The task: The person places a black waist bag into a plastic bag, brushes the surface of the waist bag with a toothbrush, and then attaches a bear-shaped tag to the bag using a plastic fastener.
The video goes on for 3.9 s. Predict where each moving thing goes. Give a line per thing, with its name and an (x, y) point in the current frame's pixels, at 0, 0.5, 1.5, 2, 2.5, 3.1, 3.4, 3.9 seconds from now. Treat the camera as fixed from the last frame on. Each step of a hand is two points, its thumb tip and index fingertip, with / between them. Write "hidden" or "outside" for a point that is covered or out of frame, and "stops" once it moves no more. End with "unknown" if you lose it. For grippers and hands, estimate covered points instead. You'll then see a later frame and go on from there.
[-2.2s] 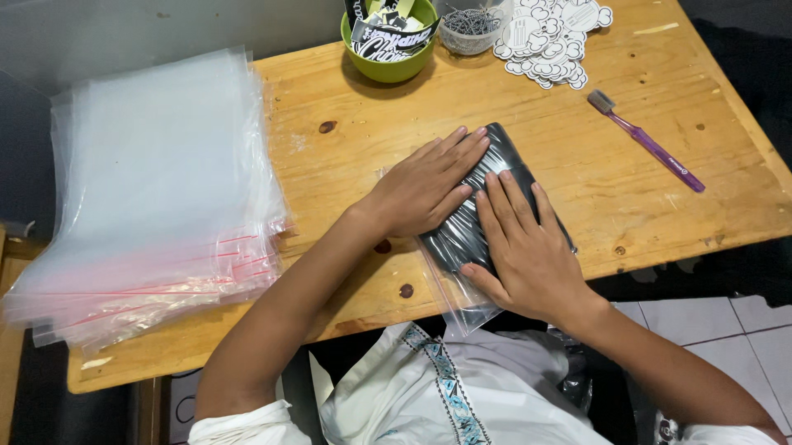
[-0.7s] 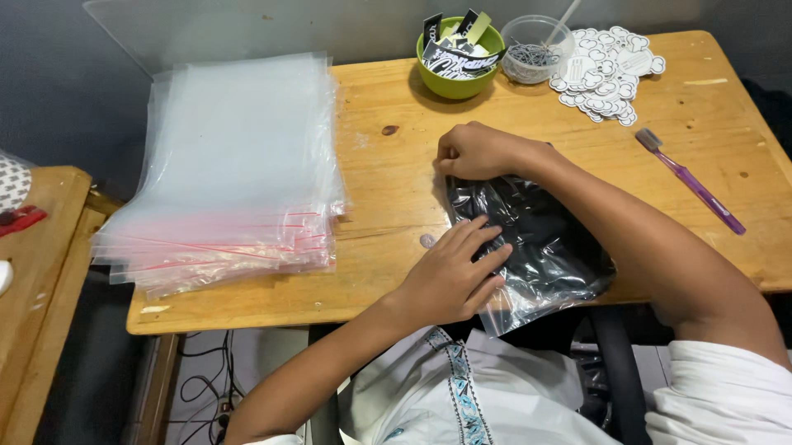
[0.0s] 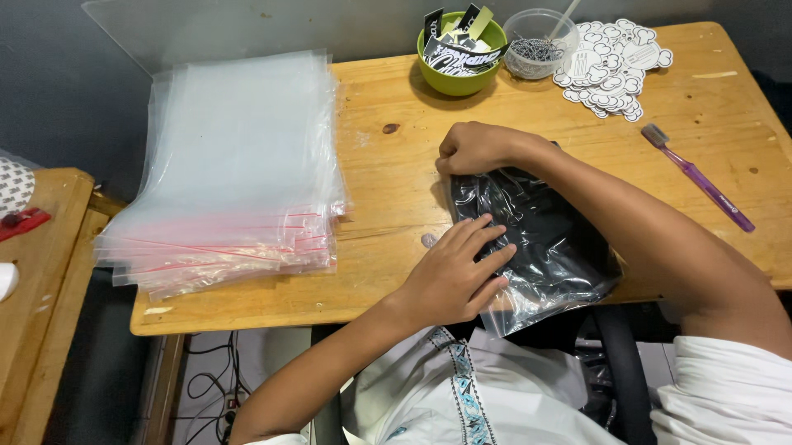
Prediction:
black waist bag in clear plastic bag: (535, 242) (537, 244) (542, 245) (542, 242) (533, 240) outside outside outside
left hand: (506, 279)/(517, 246) (508, 281)/(517, 248) (512, 284)/(518, 251) (509, 285)/(519, 252) (477, 237)/(454, 213) (758, 290)/(750, 284) outside outside
right hand: (438, 171)/(446, 175) (441, 177)/(452, 180) (448, 194)/(456, 193) (452, 179)/(465, 178) (534, 230)/(580, 198) outside outside outside

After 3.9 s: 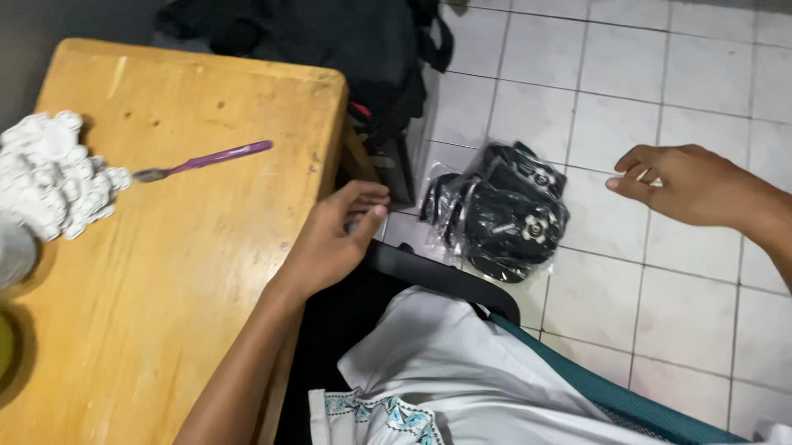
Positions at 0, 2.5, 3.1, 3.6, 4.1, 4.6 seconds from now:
black waist bag with white label: hidden outside (78, 397) outside outside outside
left hand: (381, 209)/(389, 194) (174, 408)/(234, 307) (155, 316)/(167, 294) (187, 391)/(239, 397) (15, 438)/outside (100, 408)/(36, 413)
right hand: (611, 183)/(622, 178) outside (271, 338)/(248, 250) (146, 270)/(96, 254) (13, 389)/outside outside

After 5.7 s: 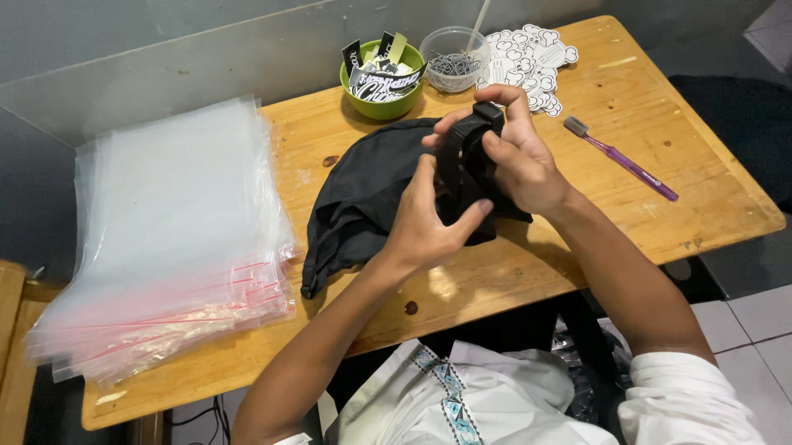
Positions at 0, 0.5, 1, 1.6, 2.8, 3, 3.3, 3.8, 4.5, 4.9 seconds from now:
black waist bag with white label: (390, 185) (397, 182) (421, 183) (423, 175) (393, 184) (392, 181) (396, 182) (429, 171) (412, 178) (417, 175)
left hand: (483, 203)/(456, 177) (469, 197)/(455, 165) (387, 190)/(394, 144) (418, 206)/(426, 174) (431, 213)/(429, 169) (439, 213)/(440, 173) (436, 219)/(439, 181) (391, 206)/(408, 169) (451, 213)/(458, 210) (436, 202)/(450, 207)
right hand: (489, 138)/(481, 102) (562, 90)/(551, 63) (638, 43)/(614, 30) (557, 77)/(569, 88) (473, 158)/(457, 141) (472, 180)/(460, 144) (484, 144)/(491, 124) (435, 220)/(431, 170) (482, 152)/(477, 135) (475, 160)/(479, 144)

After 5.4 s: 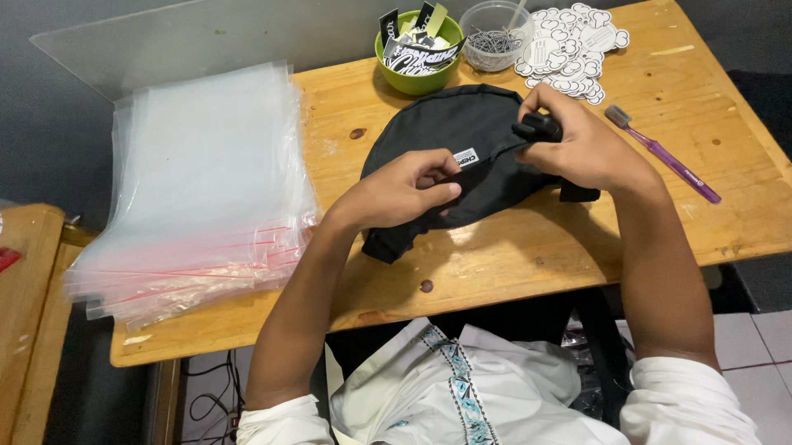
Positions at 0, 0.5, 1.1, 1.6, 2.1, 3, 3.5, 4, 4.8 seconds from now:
black waist bag with white label: (452, 158) (461, 151) (452, 155) (445, 145) (444, 154) (503, 153) (499, 162) (489, 167) (453, 169)
left hand: (459, 188)/(456, 185) (447, 201)/(459, 207) (396, 191)/(417, 204) (484, 167)/(490, 178) (450, 182)/(453, 182) (461, 168)/(458, 169) (464, 173)/(460, 173) (472, 182)/(465, 186) (418, 245)/(414, 220)
right hand: (522, 154)/(528, 128) (569, 97)/(569, 91) (542, 120)/(546, 108) (526, 158)/(532, 118) (480, 160)/(500, 133) (478, 207)/(491, 176) (480, 180)/(496, 183) (497, 204)/(497, 199) (531, 211)/(538, 172)

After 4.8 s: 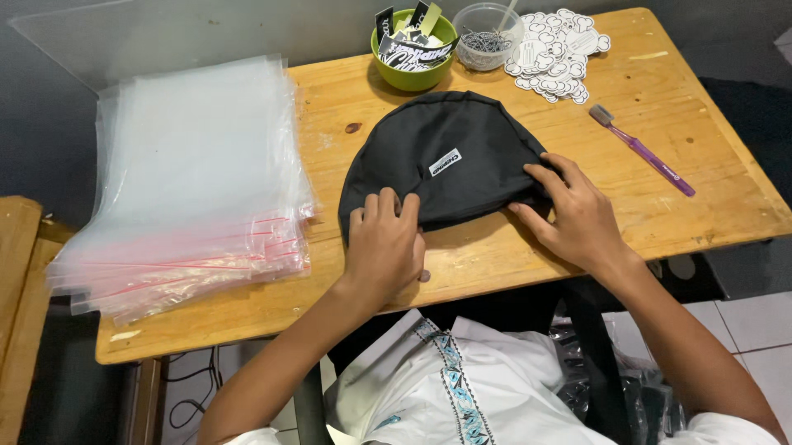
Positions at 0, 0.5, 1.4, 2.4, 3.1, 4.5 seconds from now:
black waist bag with white label: (445, 163) (450, 163) (454, 191) (451, 197) (469, 211) (458, 206)
purple toothbrush: (642, 150) (642, 150) (642, 150) (642, 150) (582, 131) (493, 300)
left hand: (412, 237)/(408, 213) (415, 234)/(400, 203) (425, 232)/(414, 200) (452, 221)/(431, 159) (418, 181)/(418, 165) (387, 191)/(392, 180)
right hand: (519, 204)/(526, 166) (514, 211)/(536, 184) (490, 239)/(503, 219) (485, 224)/(502, 165) (587, 154)/(596, 142) (515, 290)/(514, 293)

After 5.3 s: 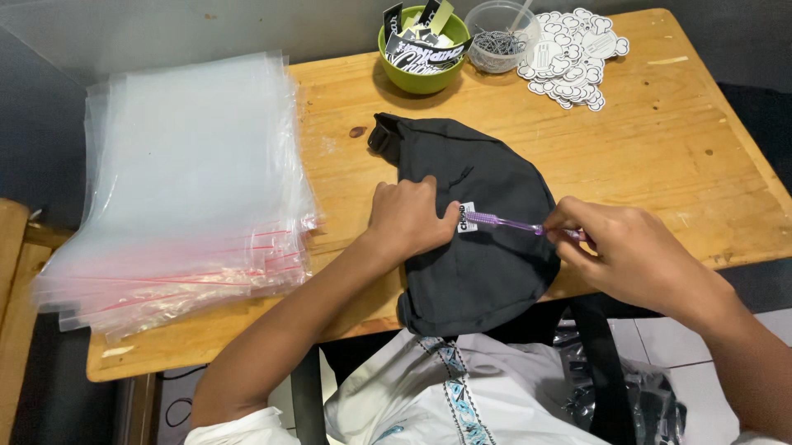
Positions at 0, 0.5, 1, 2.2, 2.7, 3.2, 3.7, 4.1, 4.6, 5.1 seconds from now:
black waist bag with white label: (473, 222) (471, 222) (488, 219) (474, 215) stops
purple toothbrush: (530, 227) (478, 163) (559, 303) (586, 173) (507, 148) (493, 153) (546, 156) (576, 253) (478, 303) (462, 175)
left hand: (455, 202)/(424, 206) (432, 198)/(430, 199) (439, 199)/(429, 210) (488, 276)/(503, 208) (489, 276)/(504, 207) (488, 275)/(502, 206) (488, 276)/(501, 207) (467, 202)/(477, 168) (415, 186)/(427, 171) (405, 171)/(400, 169)
right hand: (560, 243)/(554, 233) (492, 176)/(491, 168) (581, 313)/(581, 318) (597, 197)/(609, 196) (532, 161)/(532, 148) (511, 163)/(509, 154) (567, 174)/(567, 170) (611, 269)/(604, 266) (510, 299)/(502, 295) (483, 181)/(477, 168)

